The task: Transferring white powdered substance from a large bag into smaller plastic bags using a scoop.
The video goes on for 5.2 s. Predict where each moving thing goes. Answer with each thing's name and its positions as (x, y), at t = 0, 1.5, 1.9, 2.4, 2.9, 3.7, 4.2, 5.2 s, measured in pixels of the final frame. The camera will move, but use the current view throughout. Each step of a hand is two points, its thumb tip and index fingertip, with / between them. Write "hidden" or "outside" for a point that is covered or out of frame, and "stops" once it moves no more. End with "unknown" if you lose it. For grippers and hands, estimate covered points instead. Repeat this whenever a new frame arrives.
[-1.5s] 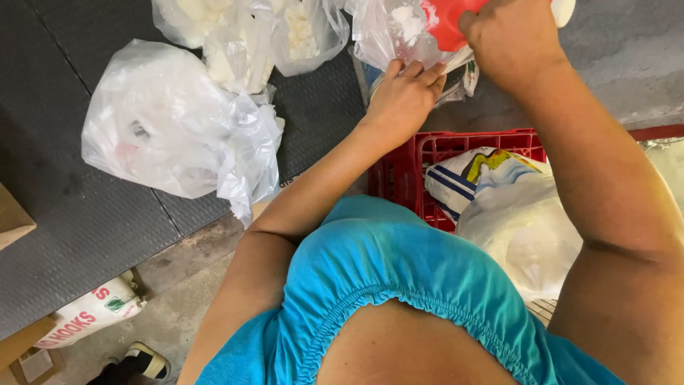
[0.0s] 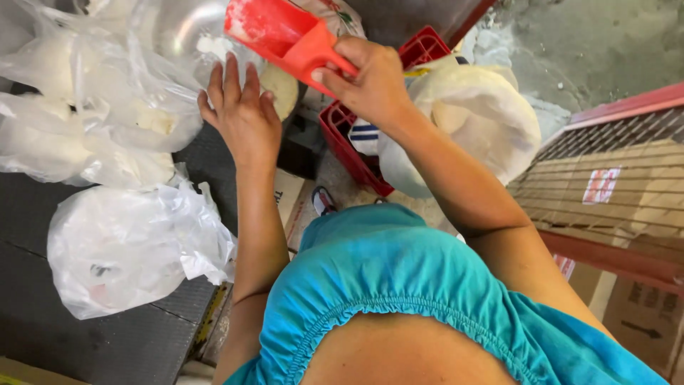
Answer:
red plastic scoop: (291, 41) (409, 117) (403, 139) (414, 129) (460, 115) (297, 30) (237, 10) (239, 11)
left hand: (268, 96)/(253, 67) (372, 150)/(368, 95) (373, 150)/(369, 96) (364, 145)/(358, 98) (370, 140)/(346, 90) (205, 116)/(176, 92) (206, 83)/(174, 49) (199, 98)/(169, 52)
right hand: (321, 74)/(344, 69) (432, 133)/(432, 129) (419, 154)/(423, 141) (431, 140)/(443, 135) (503, 142)/(505, 136) (332, 42)/(341, 40) (280, 23)/outside (283, 31)/(272, 26)

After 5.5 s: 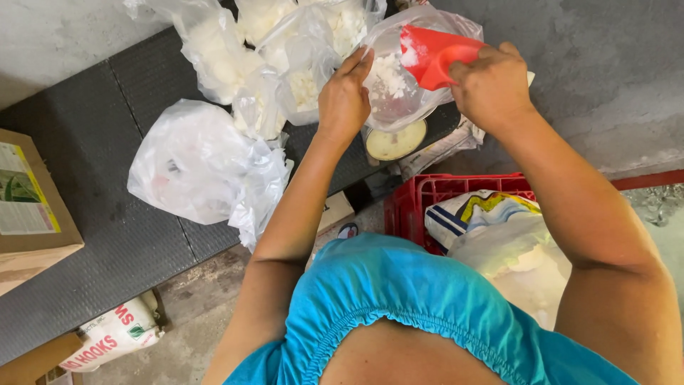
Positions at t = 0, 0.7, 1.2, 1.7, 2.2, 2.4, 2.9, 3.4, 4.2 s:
red plastic scoop: (438, 57) (438, 64) (429, 62) (431, 65) (450, 87) (457, 109) (510, 184) (553, 262) (490, 212)
left hand: (358, 91)/(371, 53) (361, 91)/(375, 52) (360, 90)/(376, 53) (363, 91)/(377, 54) (394, 103)/(381, 62) (414, 123)/(384, 74) (465, 208)/(451, 149) (480, 216)/(517, 191) (467, 209)/(506, 199)
right hand: (457, 85)/(459, 79) (457, 88)/(460, 87) (456, 92)/(456, 84) (462, 96)/(462, 90) (465, 108)/(475, 107) (467, 123)/(473, 125) (522, 224)/(534, 237) (566, 290)/(583, 286) (478, 229)/(474, 219)

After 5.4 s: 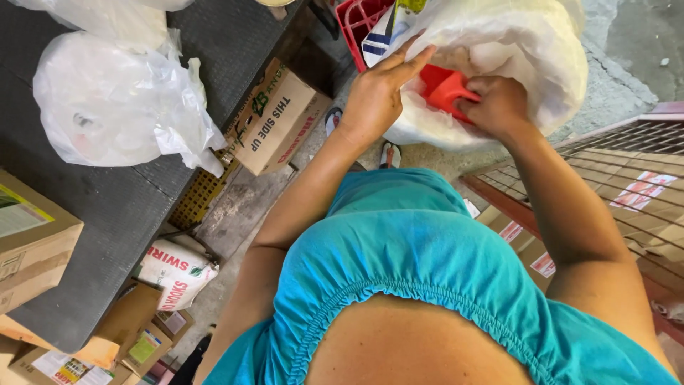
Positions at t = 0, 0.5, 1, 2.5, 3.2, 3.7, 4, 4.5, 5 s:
red plastic scoop: (447, 90) (470, 98) (475, 75) (437, 56) outside outside outside outside outside
left hand: (390, 80)/(431, 44) (388, 80)/(428, 42) (381, 76)/(419, 37) (284, 59)/(276, 26) outside outside outside outside outside
right hand: (456, 107)/(465, 91) (489, 126)/(498, 131) (488, 103)/(509, 112) (478, 98)/(487, 105) outside outside outside outside outside

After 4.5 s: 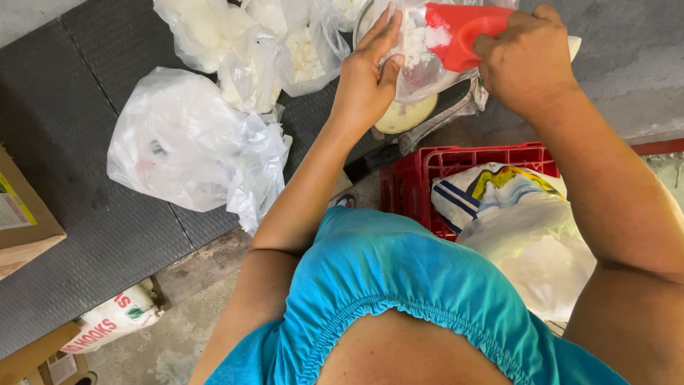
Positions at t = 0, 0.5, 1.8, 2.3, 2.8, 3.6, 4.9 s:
red plastic scoop: (463, 34) (468, 26) (465, 31) (481, 60) (598, 201) (498, 178) (499, 199)
left hand: (400, 58)/(398, 12) (399, 56)/(398, 9) (398, 54)/(394, 5) (407, 64)/(394, 20) (486, 149)/(484, 128) (464, 182)/(511, 158) (465, 186)/(515, 165)
right hand: (495, 63)/(500, 64) (506, 61)/(506, 60) (498, 68)/(499, 67) (492, 80)/(504, 90) (608, 211)/(615, 214) (504, 198)/(505, 192) (506, 215)/(510, 217)

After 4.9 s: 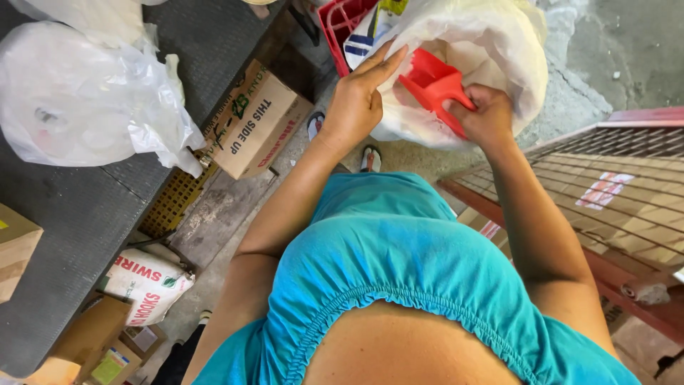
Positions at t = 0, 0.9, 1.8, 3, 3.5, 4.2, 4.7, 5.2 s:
red plastic scoop: (436, 87) (493, 48) outside outside outside outside outside (423, 19)
left hand: (368, 89)/(405, 43) (317, 49)/(320, 5) outside outside outside outside outside (289, 22)/outside
right hand: (447, 103)/(454, 104) (515, 109)/(526, 116) outside outside outside outside outside (436, 29)/(448, 40)

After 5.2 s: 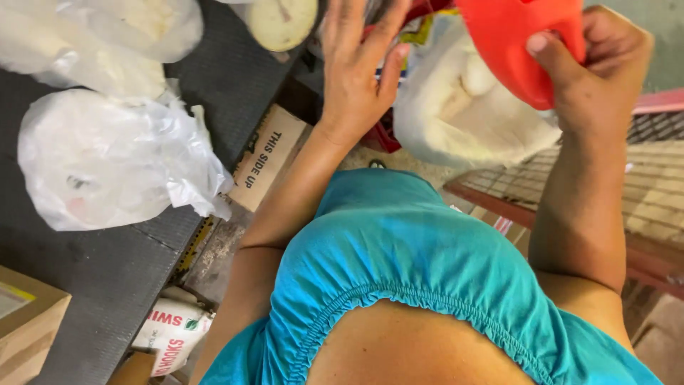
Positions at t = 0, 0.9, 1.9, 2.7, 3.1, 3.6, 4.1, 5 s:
red plastic scoop: (524, 32) (453, 62) (447, 106) (460, 94) (493, 104) (490, 50) outside outside
left hand: (397, 42)/outside (416, 87)/(448, 53) (421, 99)/(459, 64) (405, 80)/(439, 41) (406, 73)/(433, 33) (312, 38)/outside outside outside
right hand: (538, 39)/(547, 47) (458, 83)/(460, 78) (457, 123)/(464, 115) (477, 118)/(484, 122) (515, 141)/(525, 141) (518, 98)/(532, 102) outside outside

